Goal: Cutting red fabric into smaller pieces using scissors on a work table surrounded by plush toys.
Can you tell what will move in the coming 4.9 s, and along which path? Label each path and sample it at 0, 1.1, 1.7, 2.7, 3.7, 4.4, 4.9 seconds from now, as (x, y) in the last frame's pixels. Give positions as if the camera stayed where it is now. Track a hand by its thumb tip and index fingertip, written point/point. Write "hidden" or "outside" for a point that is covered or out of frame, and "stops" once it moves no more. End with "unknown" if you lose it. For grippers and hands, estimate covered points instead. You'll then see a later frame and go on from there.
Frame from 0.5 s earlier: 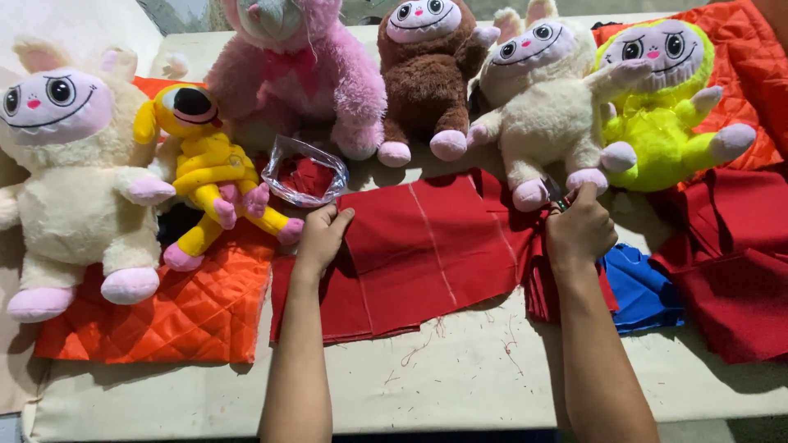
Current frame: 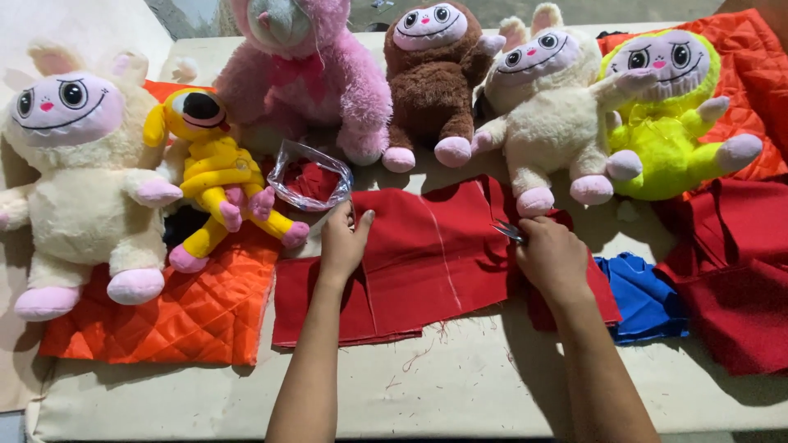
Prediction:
black thread snips: (510, 231) (484, 225) stops
red fabric strip with chalk lines: (431, 253) (446, 233) stops
stack of small red fabric pieces: (563, 283) (563, 283) (555, 299) (439, 236) stops
left hand: (368, 212)/(360, 211) (440, 248)/(436, 233) (454, 263)/(452, 238) (438, 247)/(432, 215) (432, 227)/(421, 209) (447, 232)/(437, 216) (441, 232)/(431, 219)
right hand: (523, 243)/(520, 232) (556, 258)/(546, 227) (570, 299)/(565, 287) (451, 242)/(453, 222) (450, 235)/(450, 215) (456, 233)/(455, 220) (447, 240)/(444, 229)

